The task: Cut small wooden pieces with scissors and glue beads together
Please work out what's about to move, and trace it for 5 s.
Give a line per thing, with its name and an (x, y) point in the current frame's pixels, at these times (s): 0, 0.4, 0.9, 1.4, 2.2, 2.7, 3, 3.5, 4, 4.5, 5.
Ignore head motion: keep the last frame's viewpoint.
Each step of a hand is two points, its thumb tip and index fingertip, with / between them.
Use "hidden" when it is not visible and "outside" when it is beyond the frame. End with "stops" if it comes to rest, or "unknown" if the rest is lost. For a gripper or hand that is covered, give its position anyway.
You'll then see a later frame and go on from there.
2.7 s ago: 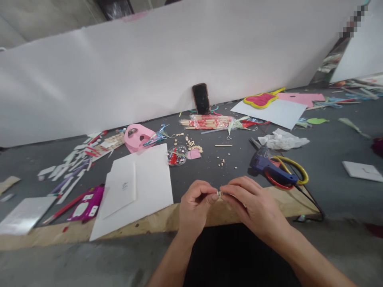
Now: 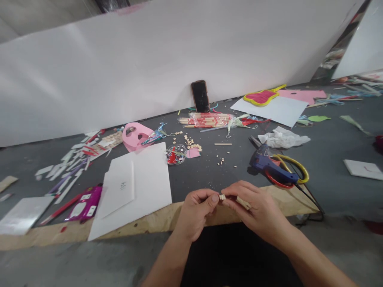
blue hot glue gun: (270, 167) (270, 167) (270, 167) (270, 167) (277, 160) (285, 195) (270, 196) (266, 198) (265, 198) (273, 175) (264, 159)
glued wooden bead cluster: (222, 197) (224, 189) (225, 182) stops
small wooden bead: hidden hidden hidden (223, 161) (219, 168) (218, 177) (218, 177) (219, 178) (219, 178) (212, 178) (213, 183)
left hand: (221, 195)/(222, 202) (213, 188)/(217, 189) (207, 188)/(211, 184) (221, 165)/(222, 162) (219, 169)/(218, 169) (217, 175)/(218, 177) (218, 176)/(218, 179) (219, 176)/(218, 178) (220, 177)/(220, 179) (213, 178)/(212, 180) (214, 182)/(213, 184)
right hand: (227, 198)/(221, 197) (228, 191)/(223, 188) (232, 185)/(230, 179) (278, 176)/(278, 165) (283, 167)/(282, 156) (271, 201)/(264, 196) (260, 205)/(253, 207) (256, 207)/(250, 209) (256, 208)/(249, 208) (266, 182)/(267, 170) (255, 174)/(251, 165)

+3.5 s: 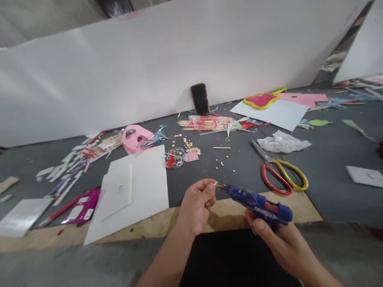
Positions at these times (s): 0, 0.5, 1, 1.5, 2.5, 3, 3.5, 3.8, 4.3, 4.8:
blue hot glue gun: (263, 206) (262, 207) (271, 181) (260, 165) (270, 174) stops
glued wooden bead cluster: (224, 187) (224, 187) (224, 187) (224, 187) (230, 190) (229, 195) (228, 195) (229, 198) stops
small wooden bead: (215, 183) (216, 184) (209, 184) (210, 188) (222, 192) (224, 194) (225, 196) hidden hidden hidden
left hand: (215, 182)/(215, 184) (216, 183)/(217, 184) (209, 184)/(209, 185) (210, 188)/(210, 189) (221, 191)/(222, 192) (224, 192)/(225, 194) (223, 197)/(224, 196) (224, 197)/(224, 200) (222, 200)/(222, 200) (224, 198)/(225, 202)
right hand: (253, 215)/(247, 217) (253, 217)/(246, 216) (264, 188)/(266, 175) (253, 180)/(249, 170) (233, 191)/(228, 189) (233, 197)/(228, 192) (233, 196)/(228, 197) (233, 200)/(229, 197) (230, 200)/(226, 201) (231, 201)/(227, 199)

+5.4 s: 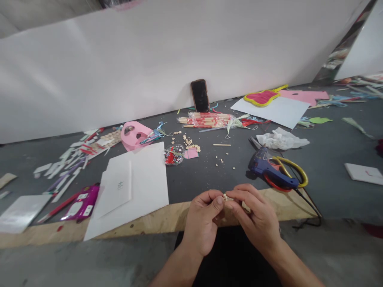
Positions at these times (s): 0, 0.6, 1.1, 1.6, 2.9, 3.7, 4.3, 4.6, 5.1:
glued wooden bead cluster: (226, 197) (227, 200) (228, 200) (228, 202) (227, 186) stops
small wooden bead: hidden hidden hidden hidden hidden hidden hidden (220, 156) (219, 183)
left hand: (225, 196)/(225, 199) (226, 198)/(226, 202) (224, 196)/(229, 203) (227, 198)/(230, 204) (214, 172)/(219, 168) (214, 158)/(218, 156) (220, 161)/(223, 163) (218, 157)/(220, 160) (219, 181)/(218, 179)
right hand: (229, 200)/(227, 196) (230, 201)/(224, 196) (232, 202)/(227, 197) (231, 203)/(225, 199) (255, 190)/(248, 183) (270, 192)/(262, 184) (266, 194)/(255, 186) (265, 194)/(255, 186) (275, 181)/(273, 172)

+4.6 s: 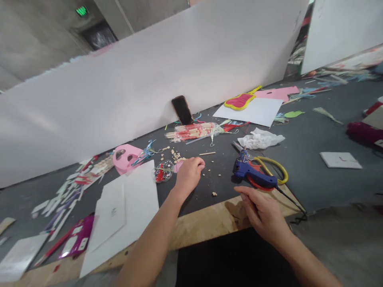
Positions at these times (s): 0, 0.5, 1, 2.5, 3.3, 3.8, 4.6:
blue hot glue gun: (251, 174) (251, 174) (242, 167) (268, 165) (342, 158) (231, 197) (218, 212)
small wooden bead: (204, 164) (201, 193) (193, 205) hidden hidden (179, 198) (180, 204)
left hand: (202, 166)/(205, 168) (199, 191)/(200, 189) (193, 205)/(193, 202) (254, 202)/(261, 199) (181, 189)/(186, 188) (178, 195)/(180, 194) (180, 204)/(179, 200)
right hand: (245, 196)/(236, 190) (251, 182)/(248, 173) (246, 173)/(247, 161) (268, 176)/(264, 177) (325, 175)/(323, 170) (233, 212)/(228, 204) (223, 230)/(216, 228)

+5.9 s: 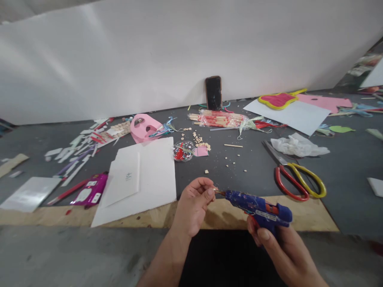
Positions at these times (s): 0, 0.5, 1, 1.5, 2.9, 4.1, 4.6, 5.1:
blue hot glue gun: (262, 210) (280, 186) (269, 170) (274, 175) stops
glued wooden bead cluster: (206, 171) (206, 171) (206, 171) (207, 170) (231, 196) stops
small wooden bead: (214, 189) (204, 186) (191, 191) (187, 197) (228, 197) hidden hidden hidden
left hand: (216, 188)/(211, 184) (203, 185)/(199, 183) (190, 190)/(187, 188) (186, 196)/(184, 195) (227, 196)/(222, 192) (229, 199)/(223, 190) (229, 200)/(223, 191) (226, 198)/(225, 194)
right hand: (259, 228)/(252, 225) (272, 198)/(278, 177) (264, 170)/(268, 155) (209, 170)/(204, 170) (235, 202)/(229, 196) (235, 203)/(230, 197) stops

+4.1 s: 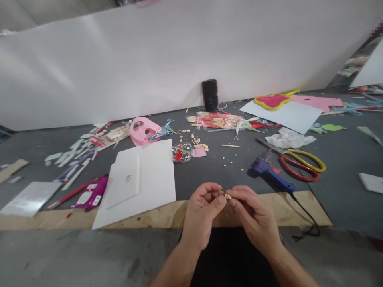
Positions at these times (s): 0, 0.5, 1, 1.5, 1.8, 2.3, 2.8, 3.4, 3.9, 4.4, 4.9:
glued wooden bead cluster: (228, 196) (228, 198) (229, 197) (226, 200) (225, 201) (228, 182) (228, 185) (228, 185) (233, 188) (217, 180) (220, 180)
left hand: (225, 196)/(220, 188) (226, 197)/(220, 189) (223, 195)/(222, 192) (225, 199)/(220, 190) (224, 198)/(219, 190) (205, 190)/(204, 184) (203, 187)/(206, 181) (229, 160)/(233, 157) (248, 193)/(249, 190) (225, 183)/(223, 177) (237, 162)/(239, 161)
right hand: (231, 199)/(227, 195) (231, 202)/(227, 194) (233, 200)/(227, 196) (230, 203)/(223, 195) (230, 203)/(224, 198) (233, 182)/(228, 183) (255, 182)/(246, 174) (305, 201)/(299, 192) (292, 202)/(287, 193) outside (299, 198)/(292, 189)

